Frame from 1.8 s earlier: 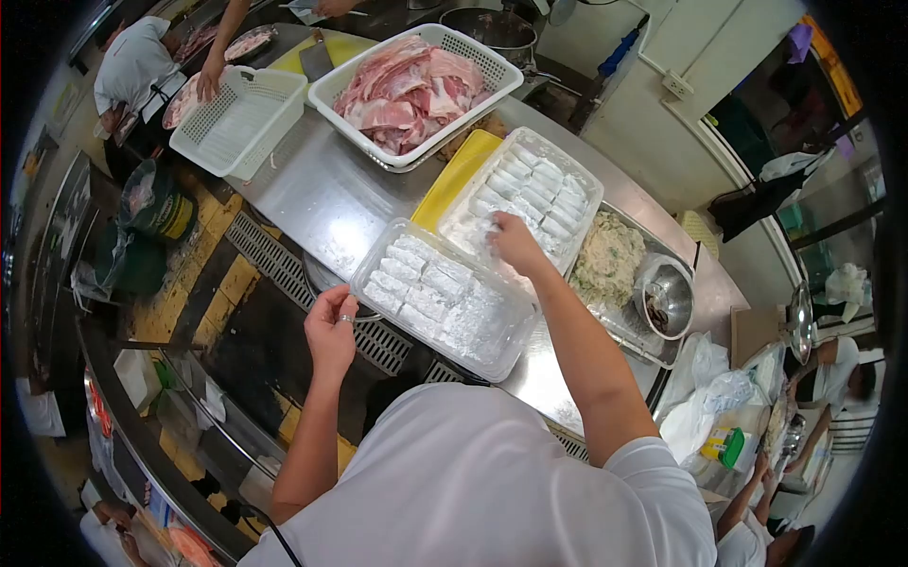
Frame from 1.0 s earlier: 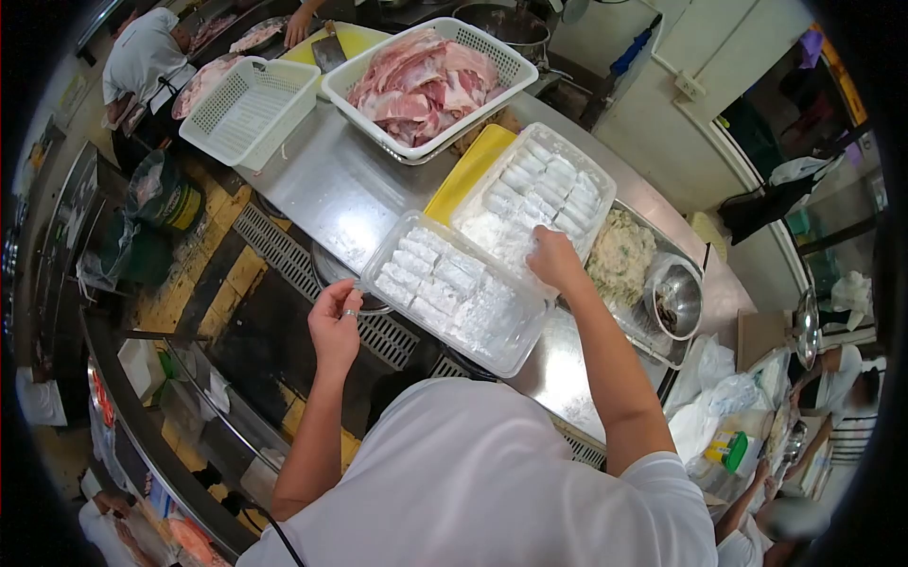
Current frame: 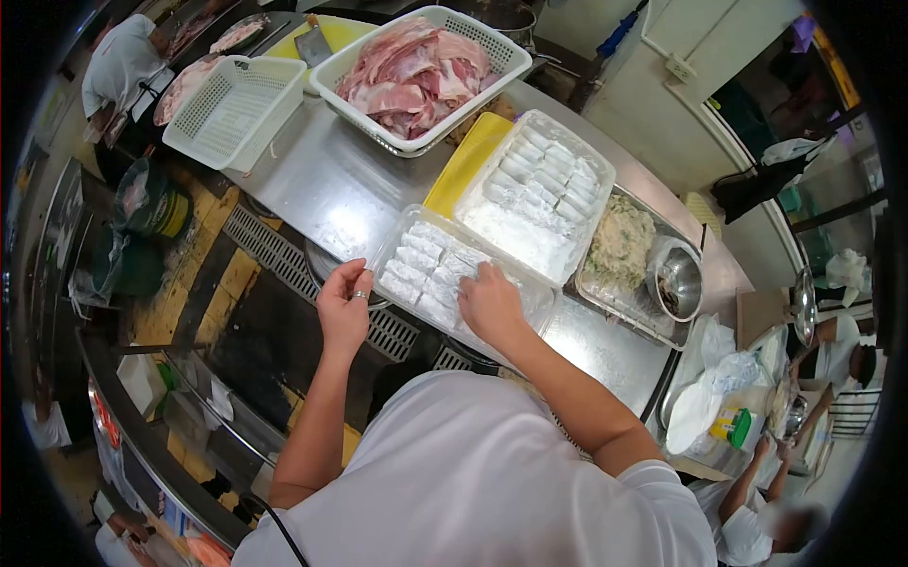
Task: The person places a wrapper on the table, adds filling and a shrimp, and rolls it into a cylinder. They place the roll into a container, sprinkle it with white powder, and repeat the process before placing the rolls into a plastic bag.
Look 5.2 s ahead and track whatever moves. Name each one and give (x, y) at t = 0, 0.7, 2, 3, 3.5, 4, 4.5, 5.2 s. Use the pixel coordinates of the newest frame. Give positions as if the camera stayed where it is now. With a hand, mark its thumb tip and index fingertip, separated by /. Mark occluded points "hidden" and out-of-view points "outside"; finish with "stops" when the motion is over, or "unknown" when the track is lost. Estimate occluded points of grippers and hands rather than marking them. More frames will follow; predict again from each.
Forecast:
white powdered roll: (562, 227) (562, 227) hidden (487, 212) (526, 220) (508, 229) (517, 218) (510, 201)
left hand: (367, 276)/(364, 263) (371, 277)/(367, 264) (398, 311)/(393, 302) (355, 383)/(345, 372) (379, 353)/(370, 342) (399, 338)/(393, 327) (393, 335)/(387, 324) (389, 330)/(384, 321)
right hand: (465, 300)/(466, 288) (474, 301)/(460, 281) (527, 223)/(535, 211) (489, 214)/(484, 199) (525, 218)/(529, 213) (510, 235)/(510, 221) (521, 225)/(516, 207) (502, 209)/(511, 195)

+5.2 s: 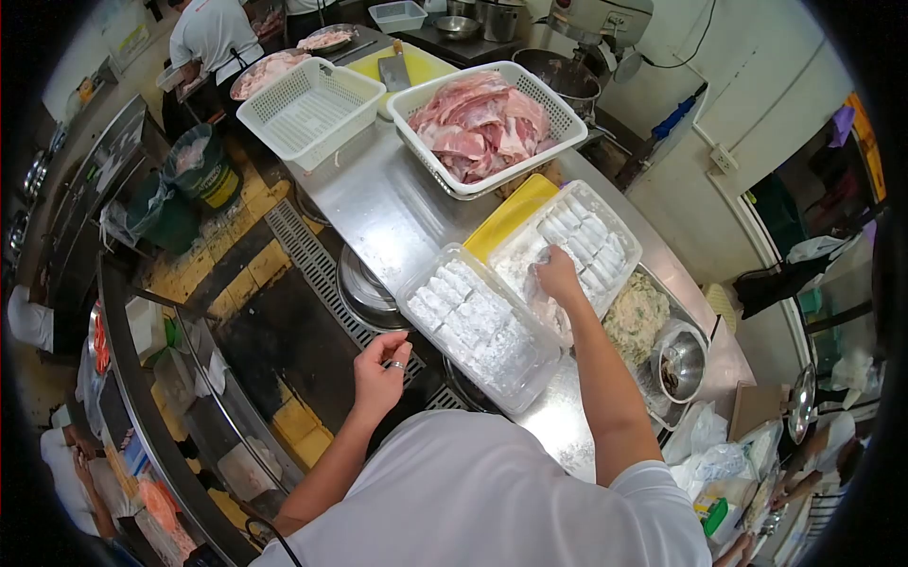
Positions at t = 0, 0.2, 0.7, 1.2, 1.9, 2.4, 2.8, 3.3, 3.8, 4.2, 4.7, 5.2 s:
white powdered roll: (541, 259) (536, 292) (569, 287) (523, 342) (518, 334) stops
white powdered roll: hidden hidden hidden (581, 289) (577, 285) (562, 290) (568, 291) (547, 303) (565, 293) (560, 297) (549, 288) (559, 339)
left hand: (406, 346)/(404, 336) (401, 347)/(400, 337) (423, 318)/(422, 308) (447, 290)/(452, 280) (441, 300)/(443, 290) (424, 315)/(423, 305) (423, 318)/(423, 308) (421, 323)/(420, 313) (420, 320)/(421, 310) (430, 314)/(431, 305) (424, 314)/(425, 305) (433, 300)/(437, 290)
right hand: (532, 265)/(543, 254) (543, 295)/(539, 277) (567, 294)/(568, 282) (522, 361)/(548, 345) (564, 299)/(583, 288) (552, 289)/(560, 285) (567, 290)/(571, 273) (551, 297)/(561, 286) (565, 299)/(565, 283) (561, 295)/(575, 297) (547, 283)/(559, 277) (562, 342)/(566, 333)

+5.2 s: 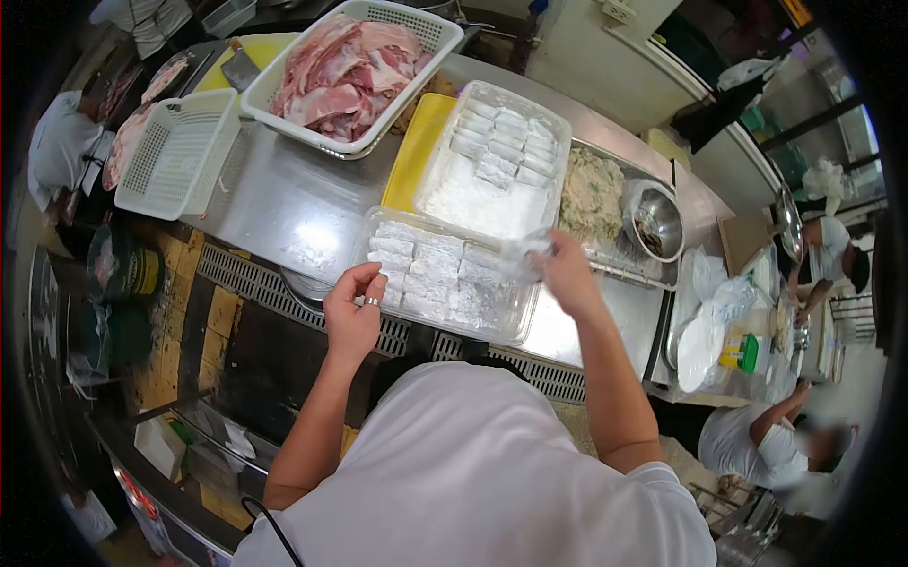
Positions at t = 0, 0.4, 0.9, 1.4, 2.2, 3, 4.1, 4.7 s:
white powdered roll: (525, 254) (468, 299) (467, 309) stops
white powdered roll: (494, 173) (494, 173) (494, 173) (491, 172) (479, 199) (511, 197) (494, 289) (471, 287)
left hand: (378, 280)/(376, 267) (396, 269)/(396, 256) (376, 282)/(373, 269) (369, 303)/(365, 292) (358, 328)/(353, 317) (370, 306)/(366, 294) (390, 275)/(389, 263) (391, 272)/(391, 260)
right hand: (530, 256)/(530, 244) (481, 314)/(481, 298) (485, 317)/(480, 295) (494, 195)/(496, 182) (486, 204)/(485, 193) (507, 206)/(512, 190) (497, 290)/(510, 270) (486, 322)/(490, 303)

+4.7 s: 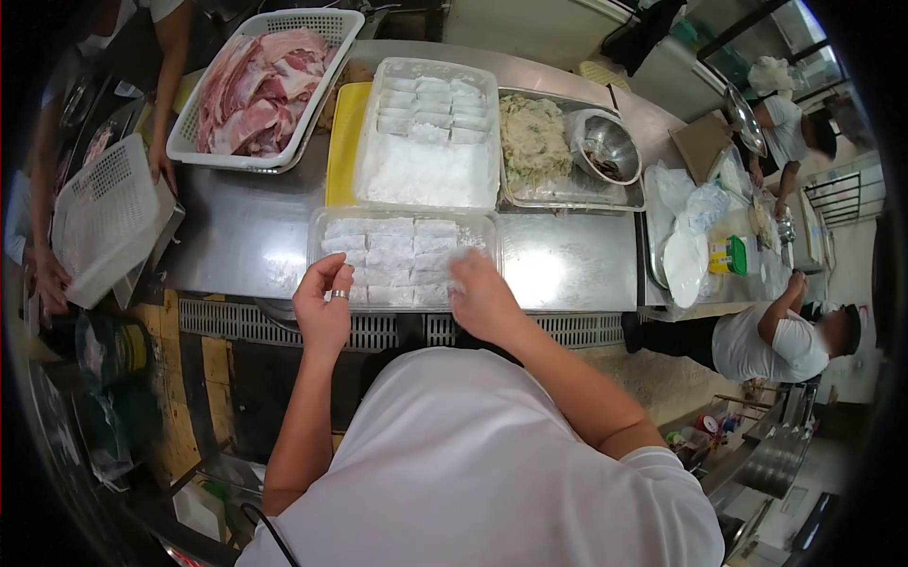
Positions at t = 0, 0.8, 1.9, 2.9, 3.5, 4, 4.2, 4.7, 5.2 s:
clear plastic bag: (670, 191) (670, 191) (701, 165) (629, 221) (561, 233) (544, 223) (546, 217) (551, 225) (558, 211)
left hand: (346, 268)/(343, 257) (368, 250)/(366, 237) (605, 244)/(599, 233) (610, 211)/(606, 201) (525, 193)/(517, 184) (489, 224)/(485, 190) (480, 223)/(488, 190) (457, 209)/(457, 189) (437, 175)/(437, 186)
right hand: (456, 291)/(455, 271) (505, 180)/(509, 157) (699, 186)/(695, 184) (633, 241)/(621, 232) (594, 196)/(602, 173) (580, 162)/(570, 170) (588, 148)/(574, 153) (588, 163)/(581, 159) (618, 158)/(619, 152)

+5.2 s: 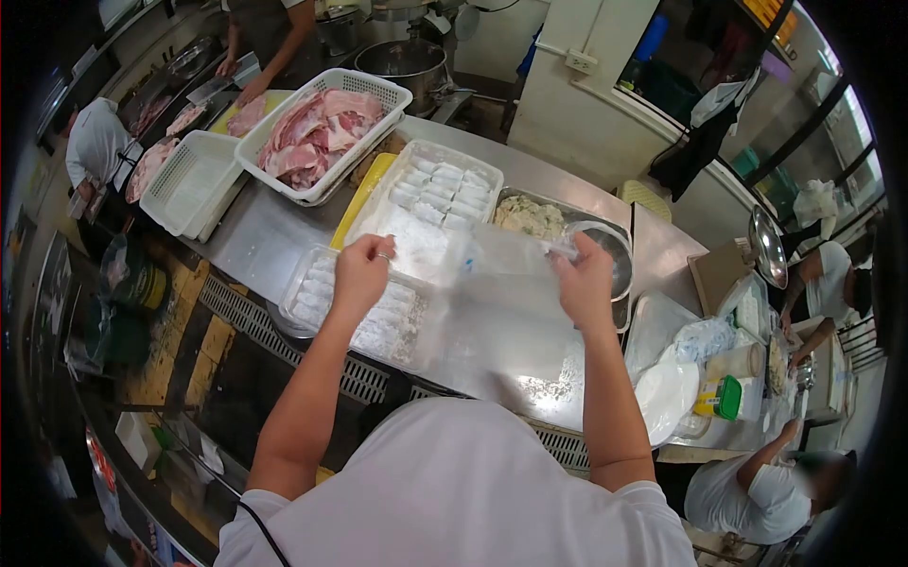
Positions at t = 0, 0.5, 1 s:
clear plastic bag: (490, 301) (477, 297) (429, 293)
left hand: (389, 241)/(391, 252) (433, 269)/(442, 261) (384, 272)/(378, 252)
right hand: (553, 259)/(557, 254) (486, 343)/(493, 315) (484, 309)/(481, 303)

